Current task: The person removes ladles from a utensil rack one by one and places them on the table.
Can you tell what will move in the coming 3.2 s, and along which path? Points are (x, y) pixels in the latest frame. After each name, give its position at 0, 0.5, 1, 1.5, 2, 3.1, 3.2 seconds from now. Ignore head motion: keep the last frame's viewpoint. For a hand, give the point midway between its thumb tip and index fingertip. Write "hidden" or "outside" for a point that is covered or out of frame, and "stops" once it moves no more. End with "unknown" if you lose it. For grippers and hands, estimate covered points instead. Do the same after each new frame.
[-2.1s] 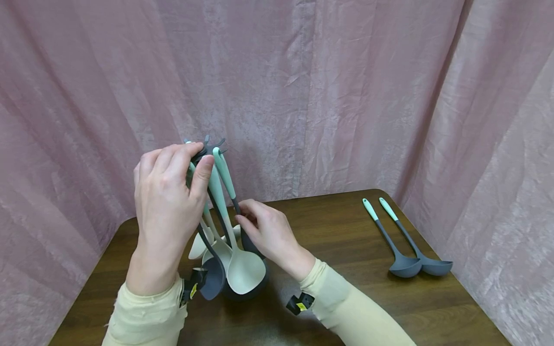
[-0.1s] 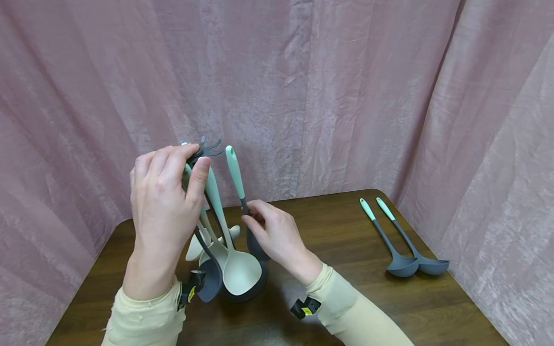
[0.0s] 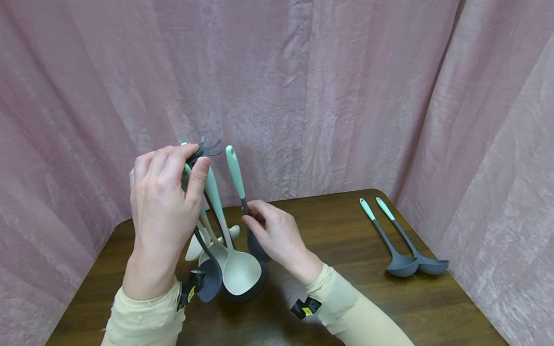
gray ladle with mint handle: (246, 210) (252, 213) (258, 215) (259, 217) (263, 220) (270, 220) (271, 220)
dark gray rotating utensil rack: (218, 221) (219, 221) (219, 223) (220, 221) (221, 221) (231, 219) (232, 219)
right hand: (242, 215) (248, 217) (254, 220) (256, 223) (258, 226) (267, 226) (268, 225)

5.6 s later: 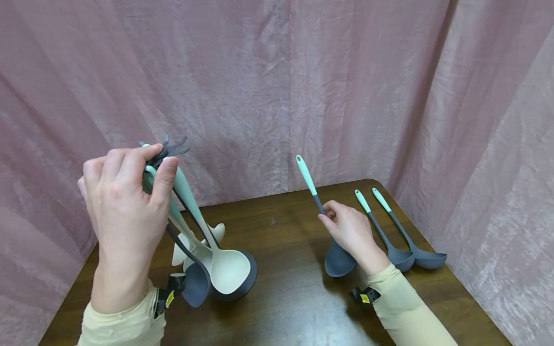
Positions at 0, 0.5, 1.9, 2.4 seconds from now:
gray ladle with mint handle: (323, 212) (332, 214) (350, 218) (356, 219)
right hand: (318, 213) (327, 215) (346, 220) (351, 223)

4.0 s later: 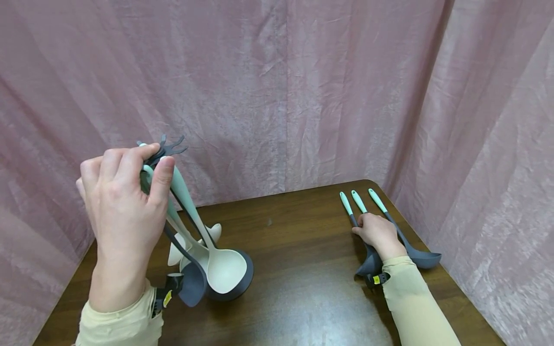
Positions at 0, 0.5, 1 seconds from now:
right hand: (353, 231) (352, 230) (352, 218)

